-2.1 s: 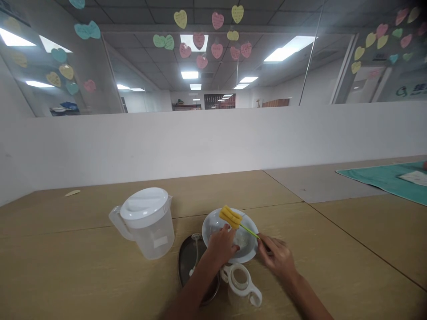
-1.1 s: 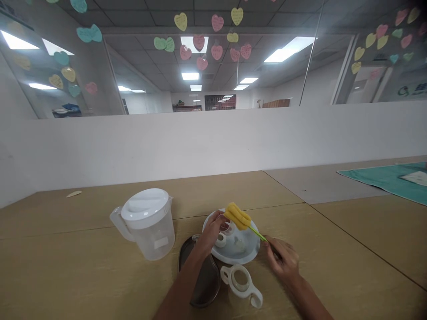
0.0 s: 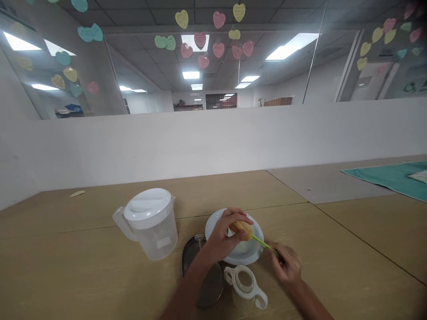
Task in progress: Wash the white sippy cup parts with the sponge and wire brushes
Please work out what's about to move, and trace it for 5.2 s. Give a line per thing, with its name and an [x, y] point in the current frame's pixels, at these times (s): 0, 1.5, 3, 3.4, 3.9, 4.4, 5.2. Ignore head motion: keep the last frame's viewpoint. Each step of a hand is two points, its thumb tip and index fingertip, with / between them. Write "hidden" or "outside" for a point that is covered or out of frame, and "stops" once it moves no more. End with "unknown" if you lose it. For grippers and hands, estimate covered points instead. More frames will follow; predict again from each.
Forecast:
yellow sponge brush with green handle: [252, 236] [246, 232] [244, 232] [244, 231] [244, 231] [248, 227] [247, 229]
clear plastic cap: [236, 228] hidden hidden hidden hidden [192, 244] [192, 244]
left hand: [250, 233]/[255, 228] [196, 244]/[204, 238] [198, 250]/[199, 245] [201, 248]/[199, 242] [195, 237]/[200, 233] [233, 233]/[235, 228] [230, 253]/[237, 244]
right hand: [271, 251]/[266, 250] [268, 249]/[270, 259] [266, 249]/[267, 255] [266, 249]/[266, 252] stops

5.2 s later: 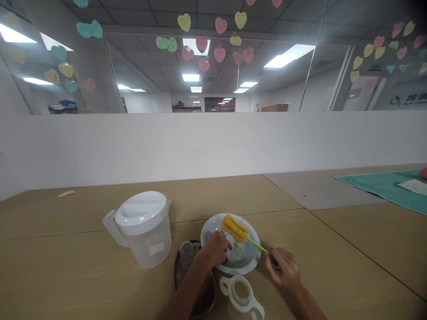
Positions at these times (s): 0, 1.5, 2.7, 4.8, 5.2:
left hand: [226, 261]/[233, 251] [218, 249]/[220, 248] [230, 248]/[232, 248] [243, 256]/[246, 251] [242, 251]/[242, 242]

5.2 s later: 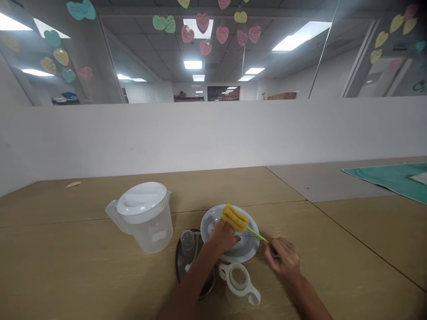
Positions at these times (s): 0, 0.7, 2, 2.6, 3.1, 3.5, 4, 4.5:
white screw collar ring: [225, 244] [225, 244] [225, 244] [225, 244] [225, 244] [225, 238] [225, 232] [230, 221]
clear silicone spout: [239, 238] [239, 236] [213, 216] hidden hidden hidden hidden hidden
left hand: [240, 240]/[241, 232] [241, 237]/[242, 233] [215, 213]/[211, 218] [200, 238]/[203, 245] unknown

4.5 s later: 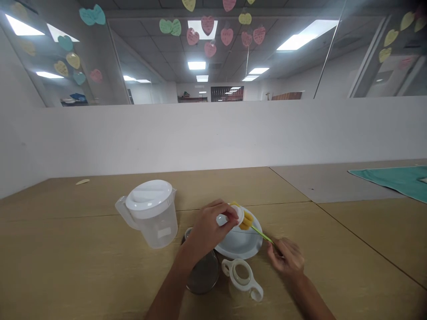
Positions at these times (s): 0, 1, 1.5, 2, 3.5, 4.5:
sippy cup body with white handles: [242, 278] [242, 278] [242, 278] [242, 278] [242, 278] [252, 286]
white screw collar ring: [235, 215] [199, 249] stops
left hand: [235, 219]/[236, 221] [201, 236]/[206, 235] [202, 237]/[209, 237] [204, 244]/[210, 239] [244, 259]/[243, 242] outside/[255, 284]

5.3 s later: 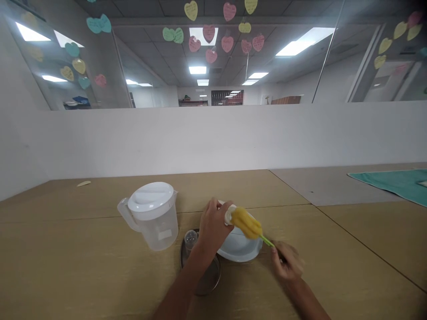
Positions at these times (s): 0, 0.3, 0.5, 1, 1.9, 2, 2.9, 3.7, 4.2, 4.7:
yellow sponge brush with green handle: [256, 231] [246, 233] [249, 228] [247, 229] [271, 226] [272, 226] [263, 220] stops
sippy cup body with white handles: [224, 212] [216, 206] [214, 205] [229, 213] [260, 243] [269, 257] [247, 275] stops
thin wire straw brush: [235, 233] [235, 233] [235, 233] [235, 233] [235, 233] [235, 233] [235, 233] [229, 228] [233, 220] [247, 193]
left hand: [229, 222]/[234, 205] [220, 216]/[230, 206] [217, 212]/[226, 204] [242, 222]/[245, 220] [272, 265]/[258, 215] [280, 285]/[271, 229] [225, 233]/[220, 221] [203, 250]/[206, 241] [205, 253]/[207, 243] unknown
right hand: [274, 248]/[271, 246] [266, 247]/[262, 244] [268, 243]/[265, 240] [262, 243]/[261, 242] unknown

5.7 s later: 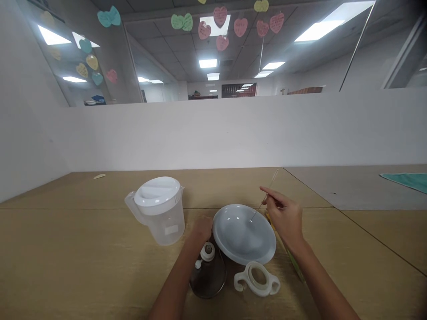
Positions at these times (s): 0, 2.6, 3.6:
straw with white weighted ball: [202, 259] [200, 254] [243, 225]
left hand: [207, 229]/[211, 230] [205, 242]/[218, 219] [250, 217]/[247, 196]
right hand: [268, 197]/[261, 189] [286, 199]/[275, 194] [272, 193]/[263, 202]

